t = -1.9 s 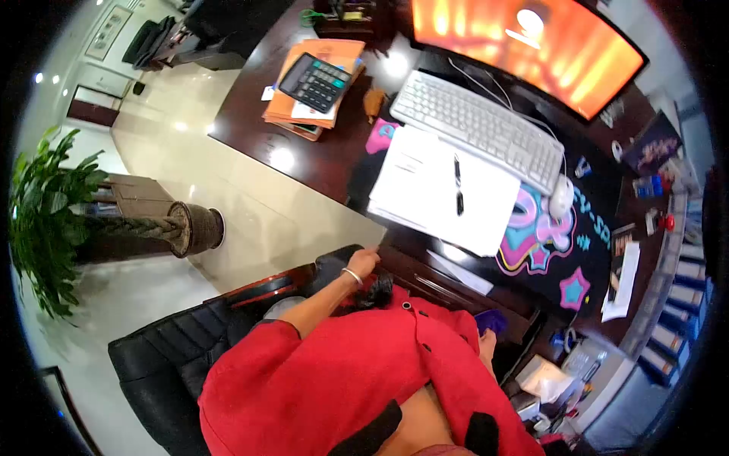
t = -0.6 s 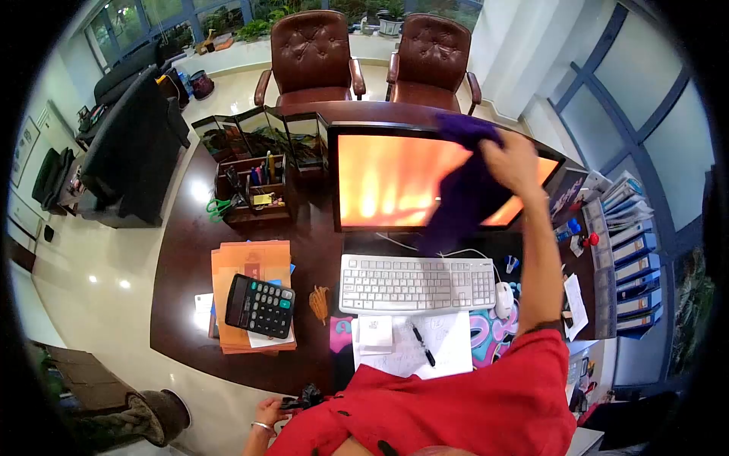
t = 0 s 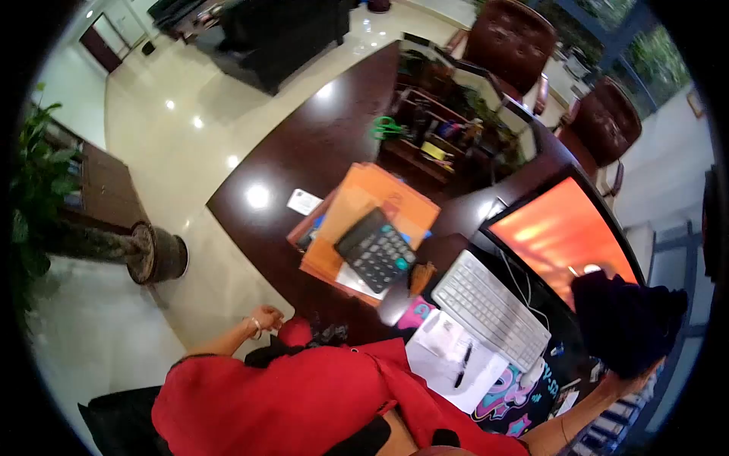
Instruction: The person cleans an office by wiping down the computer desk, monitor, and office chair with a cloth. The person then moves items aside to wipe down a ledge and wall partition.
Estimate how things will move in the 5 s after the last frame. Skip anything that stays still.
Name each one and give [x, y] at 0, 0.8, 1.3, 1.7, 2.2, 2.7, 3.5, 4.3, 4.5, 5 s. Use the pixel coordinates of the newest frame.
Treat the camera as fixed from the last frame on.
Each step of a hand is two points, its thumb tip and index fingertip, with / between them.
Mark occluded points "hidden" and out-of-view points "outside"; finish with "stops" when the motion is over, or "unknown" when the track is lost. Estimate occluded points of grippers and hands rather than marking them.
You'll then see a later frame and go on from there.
purple cleaning cloth: [627, 321] [244, 156] [224, 105] [226, 85] [380, 58] [405, 52] [518, 47] [529, 54] [470, 44] [508, 84]
left hand: [279, 313]/[282, 317] [119, 152]/[144, 149] [124, 60]/[119, 60] [141, 28]/[138, 29] outside [384, 16]/[385, 18] [457, 40]/[453, 47] [460, 36]/[455, 38] [451, 37]/[446, 40] [458, 32]/[453, 38]
right hand: [651, 350]/[651, 342] [246, 148]/[258, 141] [221, 105]/[233, 99] [231, 77]/[245, 71] [369, 55]/[384, 55] [400, 52]/[413, 55] [518, 42]/[519, 52] [517, 43]/[521, 55] [462, 37]/[461, 41] [512, 85]/[513, 87]

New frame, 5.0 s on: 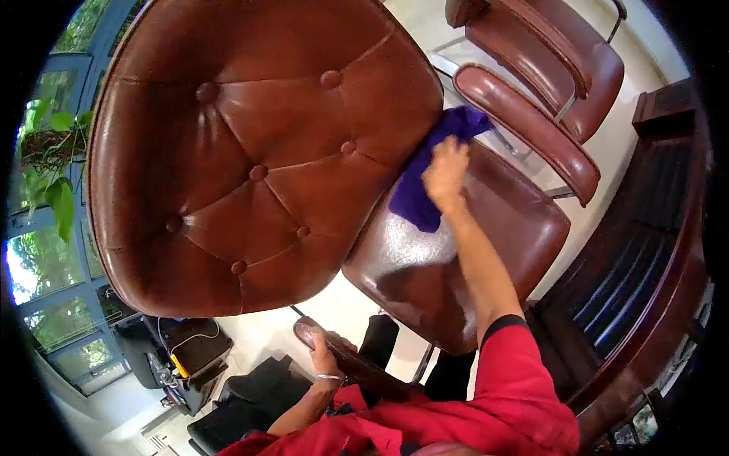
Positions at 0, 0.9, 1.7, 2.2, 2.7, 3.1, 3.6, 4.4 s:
purple cleaning cloth: [431, 171] [397, 332] [500, 234] [576, 199] [401, 389] outside [575, 452] [675, 359]
left hand: [312, 328]/[335, 337] [309, 329]/[334, 338] [312, 327]/[334, 336] [306, 326]/[337, 331] [309, 336]/[345, 334] [376, 374]/[372, 392] [549, 395]/[541, 391] [701, 224]/[693, 205]
right hand: [435, 160]/[436, 152] [427, 327]/[411, 322] [491, 280]/[503, 258] [584, 208]/[587, 197] [408, 410]/[413, 398] outside outside/[576, 449] unknown

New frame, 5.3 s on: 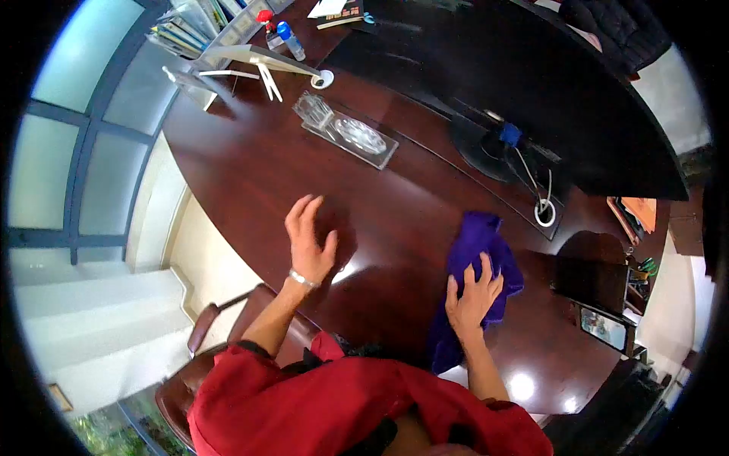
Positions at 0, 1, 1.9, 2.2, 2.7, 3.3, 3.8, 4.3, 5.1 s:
purple cleaning cloth: [476, 274] [401, 152] [294, 157] [272, 166] [271, 139] [424, 283] [287, 269] [421, 353] [219, 140]
left hand: [330, 233]/[319, 201] [324, 118]/[319, 97] [316, 102]/[320, 93] [291, 97]/[308, 86] [231, 128]/[234, 117] [240, 162]/[249, 154] [272, 195]/[282, 194] [233, 183]/[239, 181] [176, 126]/[177, 122]
right hand: [460, 270]/[474, 257] [390, 143]/[394, 136] [303, 138]/[316, 140] [274, 162]/[284, 150] [270, 130]/[287, 119] [427, 304]/[456, 288] [292, 291]/[300, 279] [406, 362]/[417, 375] [226, 123]/[239, 114]

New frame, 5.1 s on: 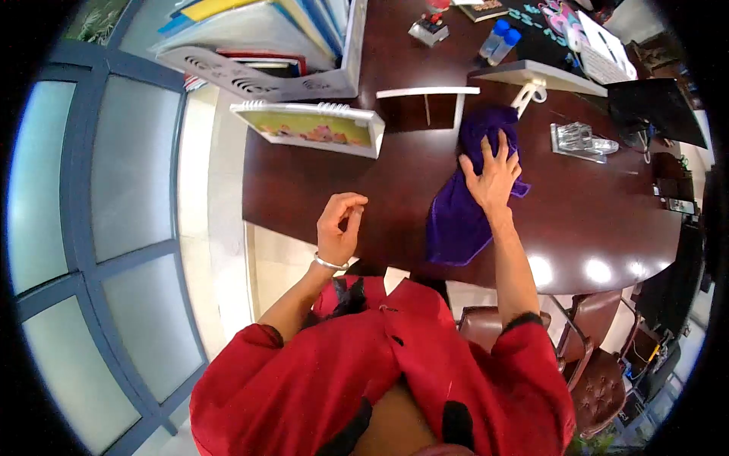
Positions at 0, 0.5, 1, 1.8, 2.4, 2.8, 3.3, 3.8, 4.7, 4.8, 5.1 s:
purple cleaning cloth: [469, 194] [283, 219] [377, 240] [227, 134] [202, 110] outside outside outside outside outside outside
left hand: [356, 208]/[361, 201] [314, 224]/[320, 217] [304, 248]/[309, 242] [167, 190]/[168, 187] [161, 125]/[165, 121] [169, 58]/[172, 55] [181, 29]/[181, 27] [148, 3]/[149, 1] [150, 8]/[152, 7] [150, 9]/[152, 8] [148, 14]/[150, 13]
right hand: [468, 167]/[487, 148] [301, 247]/[292, 235] [379, 264]/[354, 247] [234, 132]/[221, 114] [211, 89]/[218, 89] outside outside outside outside outside outside

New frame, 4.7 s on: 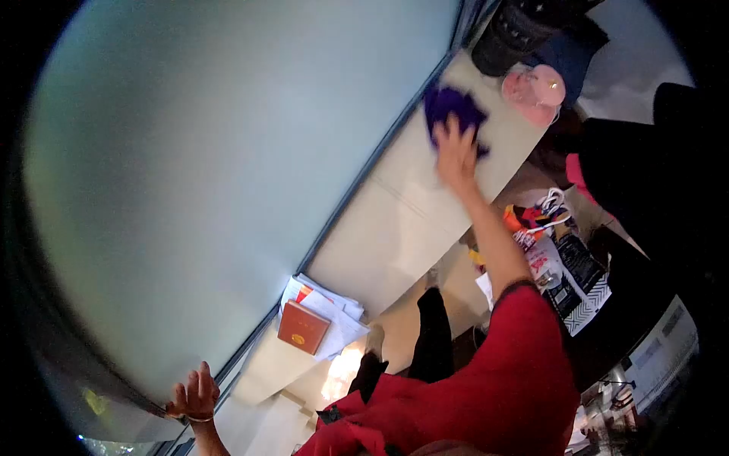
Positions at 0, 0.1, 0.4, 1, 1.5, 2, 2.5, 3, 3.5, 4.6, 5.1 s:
purple cleaning cloth: [453, 117] [423, 212] [438, 242] [411, 262] [425, 325] hidden [134, 436] [132, 429] [130, 422] outside outside
blue fabric tote bag: [573, 51] [573, 51] [573, 51] [573, 51] [573, 51] [573, 51] [560, 35] [555, 41] [558, 42] [609, 91] [536, 273]
left hand: [202, 376]/[202, 368] [203, 376]/[203, 367] [202, 374]/[200, 362] [196, 370]/[199, 362] [310, 401]/[279, 380] unknown
right hand: [444, 157]/[437, 131] [426, 233]/[421, 214] [445, 211]/[443, 191] [418, 280]/[415, 263] [421, 356]/[428, 309] [603, 123]/[594, 109] [570, 72]/[581, 86] [571, 77]/[572, 83] [585, 75]/[585, 78] [641, 192]/[639, 178] [577, 332]/[590, 306]

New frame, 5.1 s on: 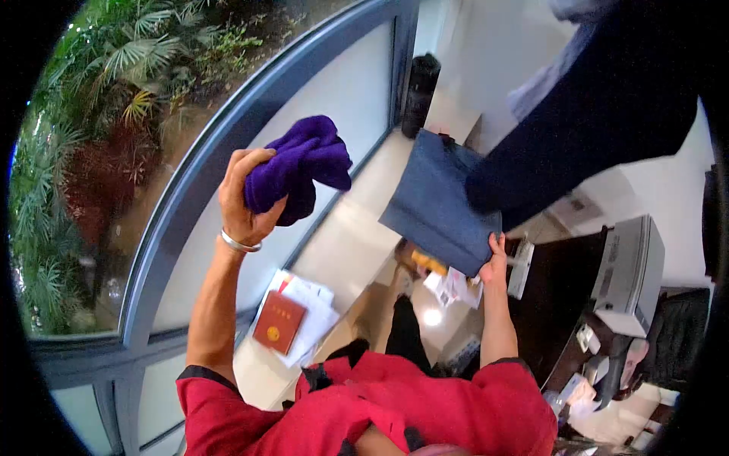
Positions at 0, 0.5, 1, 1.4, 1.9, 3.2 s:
purple cleaning cloth: [298, 169] [260, 359] [307, 390] [311, 381] [312, 368] [358, 315]
blue fabric tote bag: [442, 203] [417, 335] [414, 343] [421, 344] [410, 355] [461, 268]
left hand: [281, 189]/[270, 155] [254, 365]/[239, 353] [300, 400]/[290, 386] [303, 388]/[295, 374] [304, 372]/[298, 357] [351, 320]/[341, 303]
right hand: [492, 234]/[497, 225] [454, 350]/[459, 340] [435, 373]/[437, 367] [435, 388]/[439, 372] [427, 394]/[425, 378] [490, 301]/[497, 288]

